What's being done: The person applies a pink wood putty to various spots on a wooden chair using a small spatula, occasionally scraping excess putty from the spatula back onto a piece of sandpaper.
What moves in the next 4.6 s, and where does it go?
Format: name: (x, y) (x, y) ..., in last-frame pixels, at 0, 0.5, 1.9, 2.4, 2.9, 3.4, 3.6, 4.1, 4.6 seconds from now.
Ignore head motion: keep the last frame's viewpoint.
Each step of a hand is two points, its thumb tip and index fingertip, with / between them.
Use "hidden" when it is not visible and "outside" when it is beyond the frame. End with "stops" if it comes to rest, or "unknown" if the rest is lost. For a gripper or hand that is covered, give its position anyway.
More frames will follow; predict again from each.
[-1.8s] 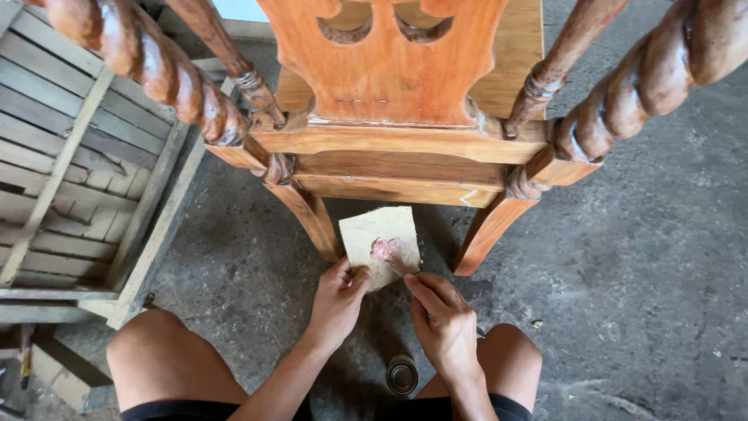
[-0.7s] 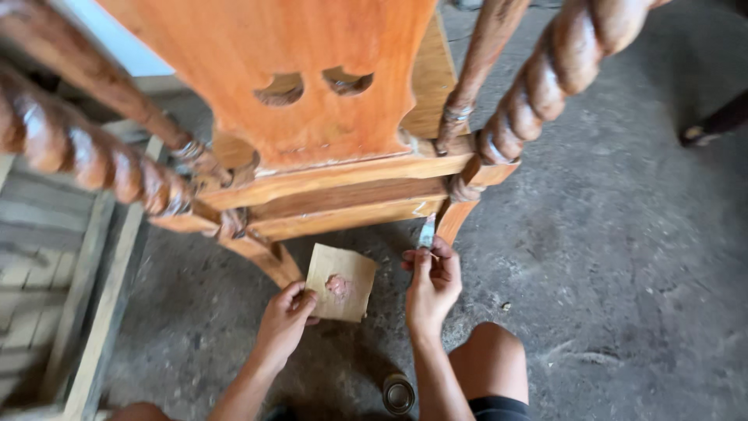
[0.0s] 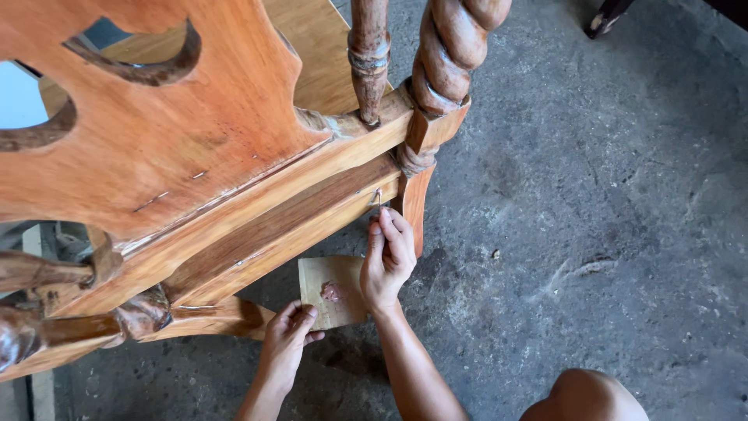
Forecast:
tan sandpaper square with pink putty: (332, 292) (335, 293) (340, 297) (341, 299) (341, 300) (341, 299) (340, 301) (340, 303) (337, 308)
left hand: (312, 310)/(317, 311) (315, 309)/(320, 309) (319, 313)/(324, 310) (320, 316)/(325, 314) (320, 317)/(325, 314) (320, 317)/(326, 313) (318, 318)/(325, 315) (318, 319)/(323, 316) (316, 324)/(322, 324)
right hand: (376, 226)/(379, 212) (383, 220)/(386, 208) (379, 223)/(383, 210) (382, 212)/(384, 195) (389, 214)/(392, 201) (388, 208)/(387, 198) (387, 207)/(387, 198) (388, 223)/(390, 208) (390, 220)/(389, 205)

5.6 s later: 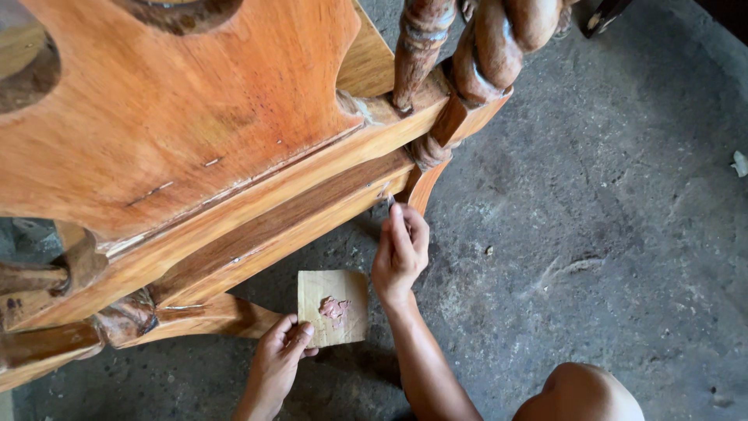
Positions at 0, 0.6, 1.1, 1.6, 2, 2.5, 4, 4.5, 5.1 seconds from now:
tan sandpaper square with pink putty: (332, 308) (330, 308) (328, 306) (325, 308) (314, 306) (299, 341) outside (261, 411) (221, 397)
small metal spatula with dark handle: (392, 207) (373, 208) (381, 200) (380, 207) (395, 226) (315, 296) (401, 297) (386, 304) (277, 317)
left hand: (310, 325)/(314, 324) (307, 326)/(315, 325) (306, 325)/(314, 324) (300, 327)/(307, 326) (294, 325)/(298, 321) (283, 368)/(291, 360) outside outside outside/(242, 402)
right hand: (391, 221)/(396, 205) (379, 218)/(373, 203) (386, 209)/(383, 195) (382, 212)/(378, 202) (399, 238)/(400, 220) (321, 308)/(319, 286) (406, 311)/(400, 291) (393, 315)/(386, 296) (286, 320)/(274, 304)

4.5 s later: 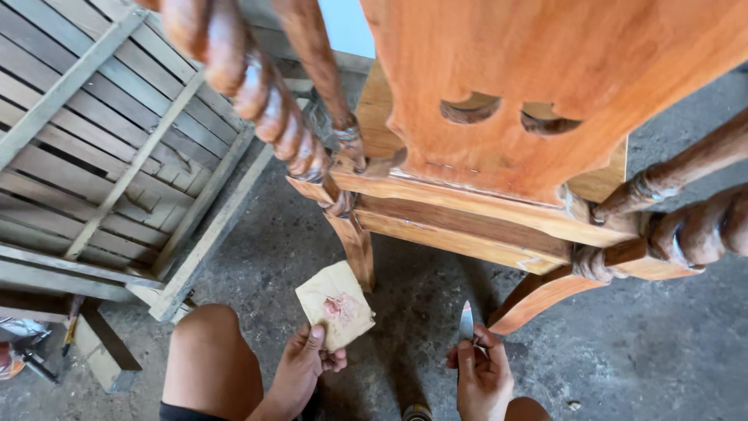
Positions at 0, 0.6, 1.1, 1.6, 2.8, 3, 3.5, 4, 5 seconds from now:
tan sandpaper square with pink putty: (335, 305) (329, 273) (312, 261) (318, 253) (301, 247) (304, 245) (318, 257) (327, 261) (339, 273)
small metal spatula with dark handle: (466, 331) (407, 260) (377, 219) (324, 280) (336, 287) (333, 292) (358, 193) (353, 191) (359, 203)
left hand: (314, 324)/(331, 333) (319, 296)/(333, 288) (304, 283)/(318, 278) (306, 272)/(316, 267) (296, 268)/(300, 256) (299, 267)/(303, 255) (310, 278)/(317, 265) (319, 281)/(325, 271) (330, 297)/(334, 273)
right hand: (464, 344)/(472, 326) (409, 268)/(413, 252) (380, 243)/(378, 223) (335, 299)/(322, 281) (343, 297)/(343, 287) (339, 302)/(340, 288) (364, 213)/(360, 202) (352, 212)/(341, 188) (357, 227)/(347, 207)

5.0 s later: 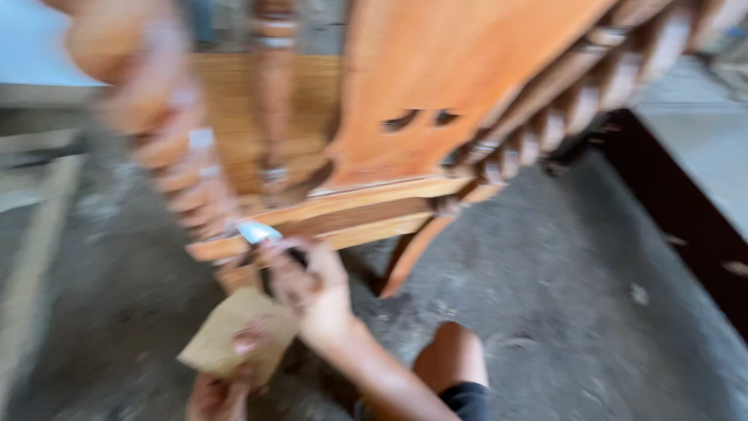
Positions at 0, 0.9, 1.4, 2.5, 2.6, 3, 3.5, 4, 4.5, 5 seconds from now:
tan sandpaper square with pink putty: (240, 337) (260, 318) (267, 319) (268, 321) (265, 321) (264, 320) (272, 319) (278, 327) (270, 320) (269, 318)
small metal spatula with dark handle: (271, 241) (294, 273) (286, 273) (280, 274) (279, 274) (278, 271) (282, 272) (260, 244) (267, 249) (276, 250)
left hand: (245, 366)/(233, 341) (259, 342)/(255, 323) (265, 343)/(261, 324) (265, 345)/(263, 325) (265, 343)/(261, 324) (264, 345)/(260, 324) (273, 345)/(272, 327) (275, 346)/(275, 332) (272, 341)/(270, 322) (270, 338)/(268, 321)
right hand: (276, 265)/(265, 249) (300, 288)/(302, 267) (297, 291)/(292, 271) (293, 293)/(287, 272) (292, 293)/(287, 271) (293, 293)/(286, 268) (289, 307)/(294, 283) (273, 268)/(267, 249) (273, 274)/(264, 249) (280, 278)/(273, 252)

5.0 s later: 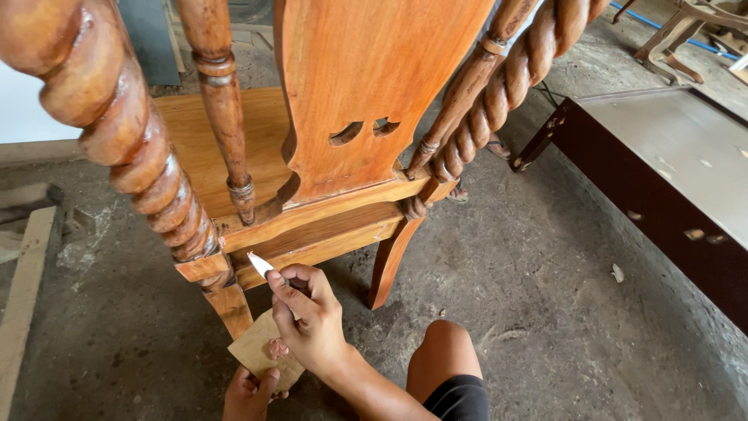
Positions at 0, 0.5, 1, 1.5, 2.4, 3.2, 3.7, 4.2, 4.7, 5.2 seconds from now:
tan sandpaper square with pink putty: (271, 350) (278, 347) (270, 354) (270, 356) (272, 356) (272, 359) (276, 361) stops
small metal spatula with dark handle: (270, 271) (283, 263) (273, 271) (272, 278) (271, 279) (271, 282) (250, 270) (244, 266) (242, 261) (249, 267)
left hand: (274, 369)/(270, 353) (277, 369)/(276, 355) (269, 376)/(266, 361) (271, 378)/(268, 363) (273, 376)/(268, 360) (275, 377)/(272, 363) (273, 382)/(272, 368) (279, 380)/(279, 371) stops
right hand: (276, 298)/(267, 272) (295, 289)/(286, 264) (283, 299)/(278, 272) (286, 302)/(279, 275) (285, 304)/(278, 277) (289, 310)/(277, 285) (264, 294)/(254, 270) (251, 291)/(239, 273) (256, 289)/(244, 264) (256, 287)/(241, 266)

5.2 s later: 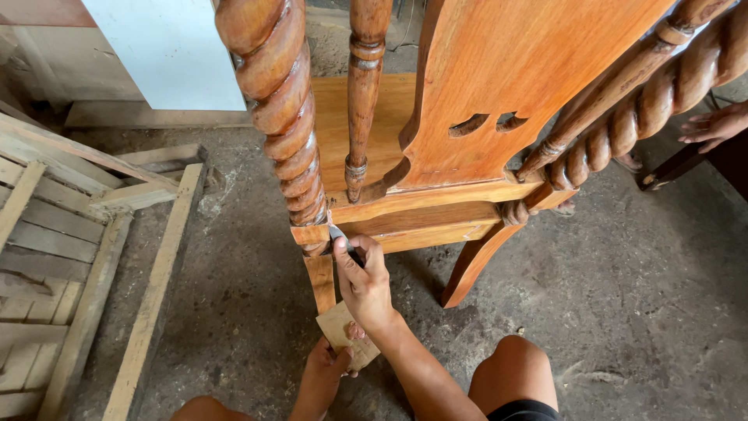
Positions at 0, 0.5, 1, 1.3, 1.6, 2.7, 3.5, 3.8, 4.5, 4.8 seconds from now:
tan sandpaper square with pink putty: (349, 333) (346, 333) (342, 329) (331, 329) (353, 337) (350, 343) (351, 328) (351, 329) (368, 332) (362, 330)
small metal spatula with dark handle: (340, 240) (349, 232) (350, 234) (346, 250) (346, 248) (336, 238) (362, 255) (362, 254) (357, 230) (352, 232)
left hand: (350, 348)/(350, 337) (352, 347)/(353, 334) (345, 344)/(345, 327) (336, 343)/(336, 327) (351, 353)/(351, 341) (346, 359)/(347, 348) (349, 346)/(349, 330) (350, 347)/(349, 330) (359, 349)/(360, 337) (353, 348)/(355, 336)
right hand: (343, 259)/(334, 238) (349, 263)/(350, 237) (357, 264)/(350, 237) (351, 277)/(348, 252) (352, 274)/(345, 250) (340, 264)/(337, 242) (376, 281)/(369, 254) (376, 281)/(371, 255) (377, 248)/(363, 229) (372, 245)/(350, 222)

